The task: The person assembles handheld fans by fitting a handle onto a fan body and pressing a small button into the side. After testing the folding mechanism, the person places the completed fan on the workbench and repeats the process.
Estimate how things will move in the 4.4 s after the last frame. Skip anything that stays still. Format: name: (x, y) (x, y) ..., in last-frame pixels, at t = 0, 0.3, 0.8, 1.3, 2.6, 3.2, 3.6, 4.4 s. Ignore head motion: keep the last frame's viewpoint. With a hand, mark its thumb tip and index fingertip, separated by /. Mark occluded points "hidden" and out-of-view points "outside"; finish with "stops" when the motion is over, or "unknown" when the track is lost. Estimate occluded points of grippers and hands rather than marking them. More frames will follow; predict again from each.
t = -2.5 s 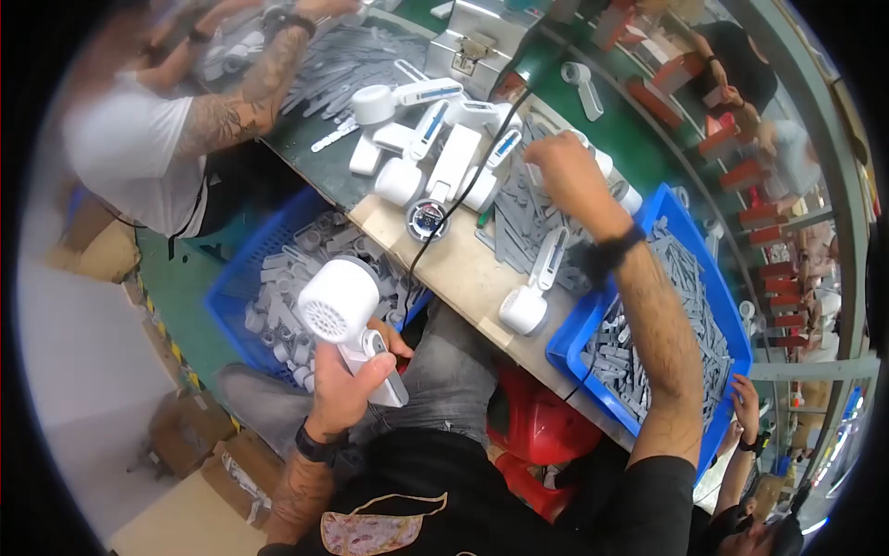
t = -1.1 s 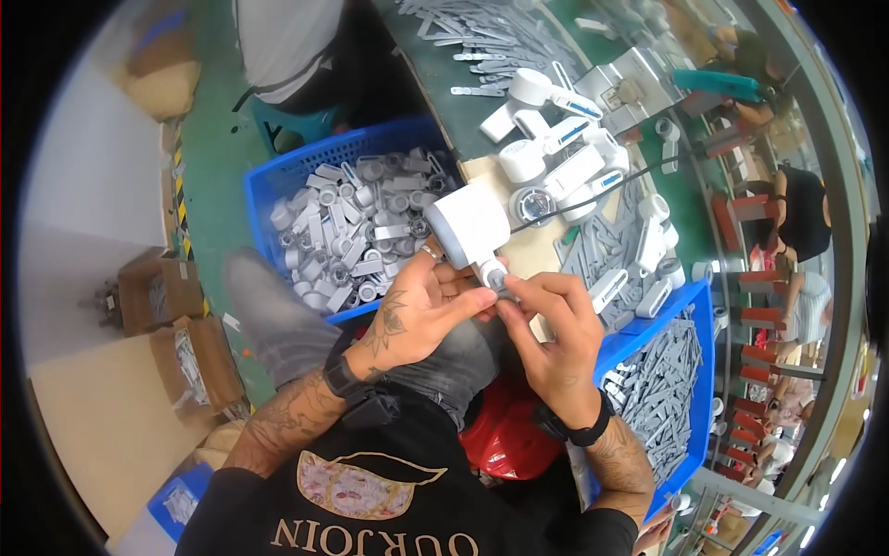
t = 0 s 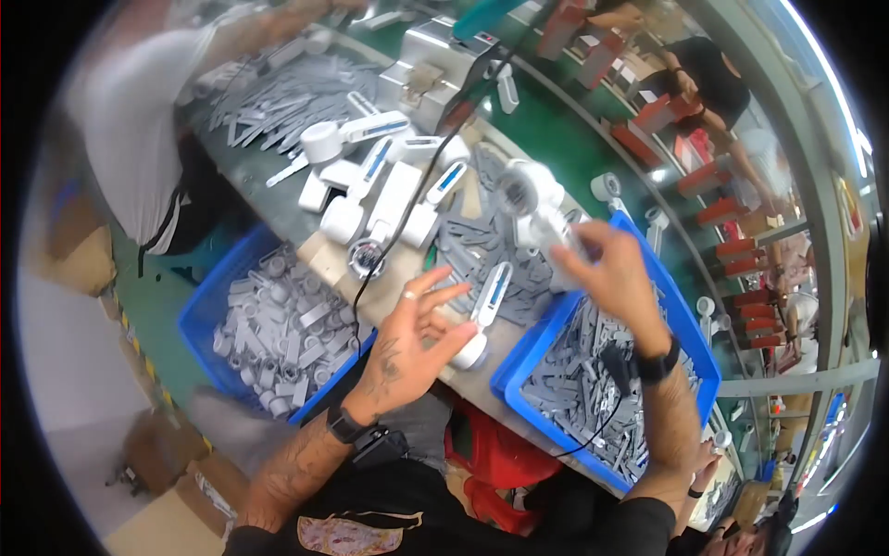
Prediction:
white handheld fan: (539, 215) (569, 145) (585, 180) stops
white handheld fan: hidden hidden (345, 359) (274, 363) (300, 356) (305, 347) (344, 387) (610, 151)
left hand: (470, 329)/(447, 276) (432, 327)/(434, 303) (372, 353)/(368, 326) (279, 371)/(273, 345) (336, 382)/(322, 335) (343, 371)/(331, 331) (375, 426)/(353, 370) (455, 328)/(444, 300)
right hand: (547, 260)/(556, 244) (580, 165)/(587, 160) (462, 376)/(441, 336) (498, 183)/(502, 181) (365, 385)/(316, 369) (371, 386)/(319, 370) (349, 432)/(326, 378) (607, 167)/(622, 161)

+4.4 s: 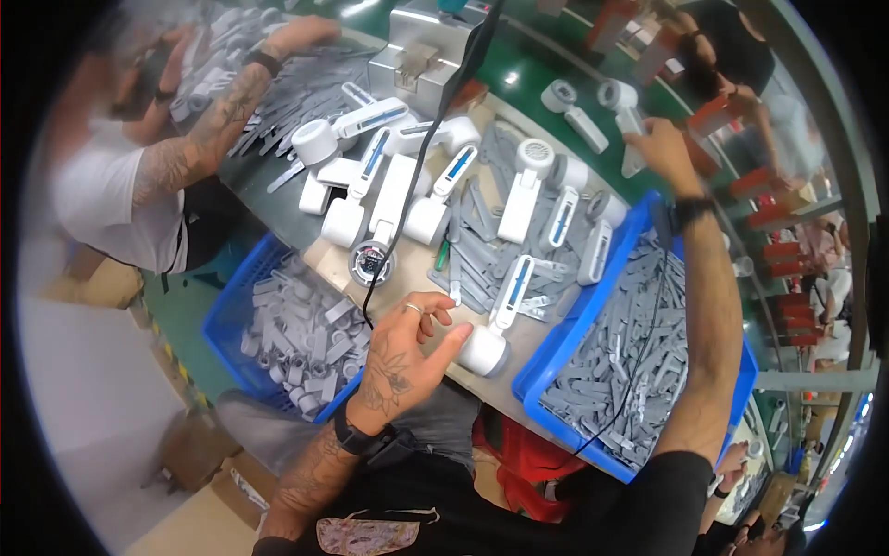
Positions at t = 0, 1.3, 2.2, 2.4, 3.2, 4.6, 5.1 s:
white handheld fan: (499, 322) (308, 388) (313, 380) (312, 377) (326, 433) (276, 369) (284, 377)
gray plastic handle strip: hidden hidden hidden hidden hidden (364, 450) (347, 442)
left hand: (462, 333)/(449, 304) (260, 369)/(313, 360) (325, 422)/(328, 352) (333, 417)/(325, 350) (362, 472)/(357, 442) (282, 392)/(289, 351) (308, 394)/(289, 360)
right hand: (624, 138)/(641, 131) (499, 240)/(504, 238) (348, 418)/(323, 402) (354, 420)/(321, 404) (340, 475)/(315, 398) (352, 426)/(333, 407) (363, 418)/(322, 401)

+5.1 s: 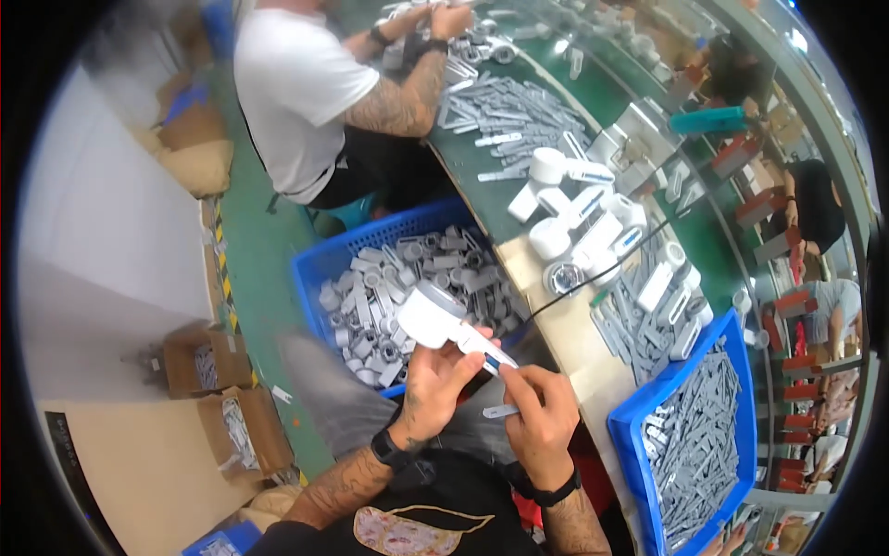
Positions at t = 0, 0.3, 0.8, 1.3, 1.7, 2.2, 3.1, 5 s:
white handheld fan: (456, 334) (454, 335) (464, 321) (471, 326) (474, 329) (471, 330) (490, 337) (696, 223)
gray plastic handle strip: (500, 411) (494, 410) (523, 419) (519, 406) (517, 426) (528, 428) (514, 371) hidden
left hand: (475, 358)/(466, 322) (474, 357)/(463, 322) (476, 336)/(474, 313) (504, 354)/(487, 318) (501, 357)/(489, 324) (499, 353)/(486, 323) (498, 373)/(495, 324) (657, 299)/(649, 274)
right hand: (518, 397)/(507, 366) (515, 398)/(500, 369) (530, 384)/(532, 361) (533, 386)/(527, 363) (524, 394)/(522, 379) (532, 393)/(533, 380) (524, 389)/(522, 361) (695, 228)/(702, 222)

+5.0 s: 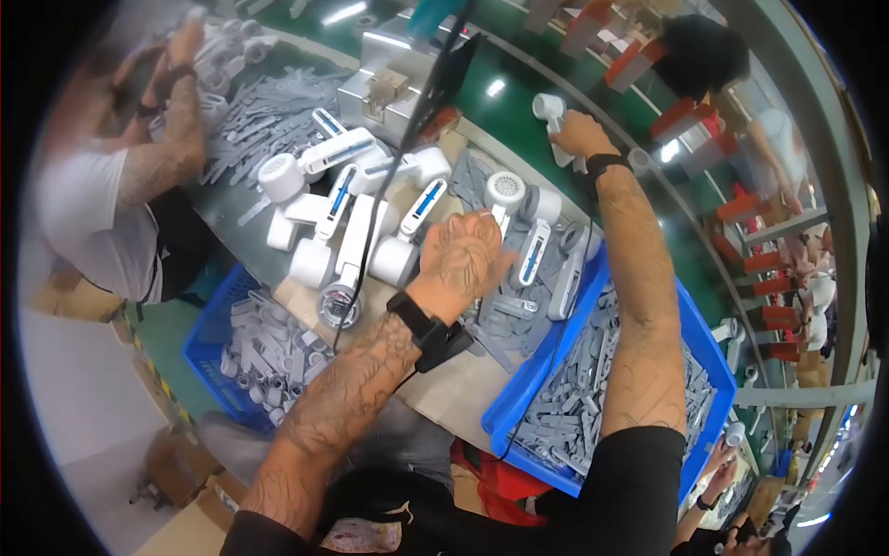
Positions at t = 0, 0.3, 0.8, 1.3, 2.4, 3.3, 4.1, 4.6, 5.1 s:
white handheld fan: (556, 125) (542, 112) (542, 112) (542, 112) hidden hidden hidden hidden hidden
white handheld fan: (500, 213) (508, 224) (306, 381) (233, 418) (231, 398) (256, 410) (293, 453) (305, 465) (275, 435)
gray plastic handle strip: hidden hidden hidden (337, 459) (328, 442) (310, 427) (350, 457) (345, 475) hidden
left hand: (507, 254)/(485, 226) (504, 271)/(483, 239) (333, 413)/(341, 371) (290, 429)/(277, 381) (293, 404)/(278, 373) (304, 430)/(298, 386) (334, 475)/(328, 430) (343, 481)/(342, 441) (308, 441)/(301, 405)
right hand: (556, 131)/(566, 120) (564, 177)/(568, 169) (496, 294)/(488, 285) (347, 459)/(320, 449) (344, 447)/(311, 423) (331, 437)/(304, 423) (318, 469)/(313, 419) (331, 473)/(331, 427) (468, 290)/(482, 282)

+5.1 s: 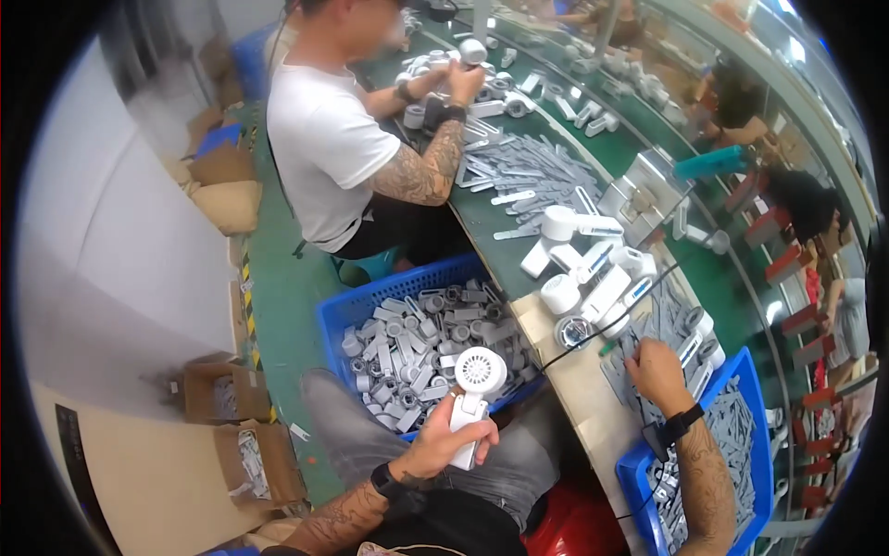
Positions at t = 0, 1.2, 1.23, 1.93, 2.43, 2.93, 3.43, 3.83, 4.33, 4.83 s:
white handheld fan: (472, 403) (478, 385) (477, 384) (479, 384) (479, 397) (510, 409) (712, 304) (723, 285) (717, 273) (717, 273)
white handheld fan: (692, 341) (692, 341) (692, 341) (692, 341) (692, 341) (692, 341) (692, 341) (695, 324) (612, 383) (500, 368)
gray plastic handle strip: hidden (502, 407) (501, 407) (501, 399) (507, 421) (530, 442) hidden hidden hidden hidden
left hand: (483, 424)/(484, 394) (493, 413)/(496, 375) (493, 413)/(496, 376) (497, 412)/(499, 371) (489, 431)/(491, 388) (512, 446)/(520, 406) (599, 411)/(602, 375) (693, 348)/(688, 326) (601, 396)/(604, 376) (482, 374)/(502, 358)
right hand: (630, 359)/(640, 357) (520, 420)/(516, 395) (520, 421)/(515, 396) (524, 426)/(511, 392) (503, 440)/(515, 391) (518, 458)/(533, 393) (720, 333)/(725, 317) (723, 293)/(725, 292) (670, 285)/(675, 286) (687, 272)/(686, 264)

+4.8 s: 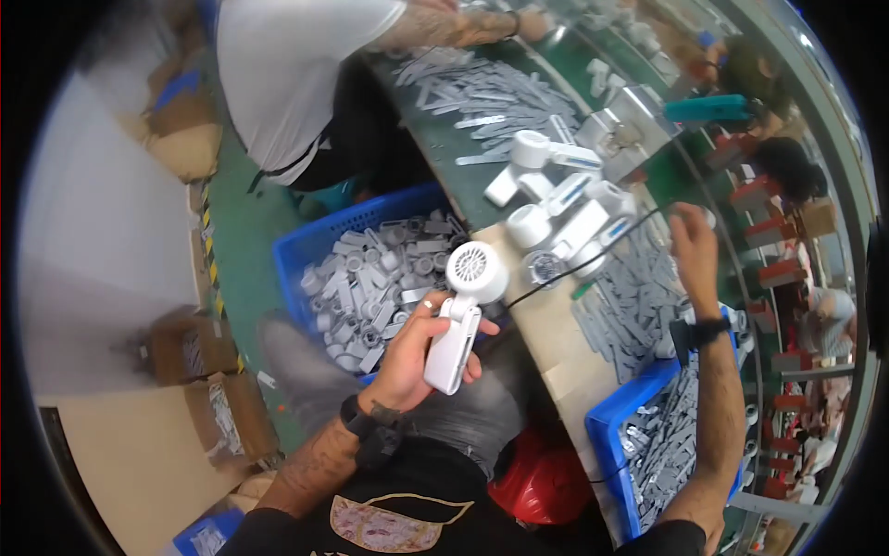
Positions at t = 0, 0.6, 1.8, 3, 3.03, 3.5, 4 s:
white handheld fan: (463, 311) (435, 314) (440, 311) (419, 347) (418, 344) (428, 328) (460, 356)
left hand: (442, 317)/(465, 300) (448, 342)/(448, 315) (449, 347)/(463, 330) (432, 372)/(438, 354) (429, 368)/(436, 354) (415, 336)/(451, 326) (468, 387)/(474, 350)
right hand: (673, 224)/(673, 215) (467, 366)/(474, 336) (469, 375)/(462, 335) (618, 306)/(620, 303) (625, 296)/(626, 294) (620, 292)/(625, 280) (487, 411)/(489, 381)

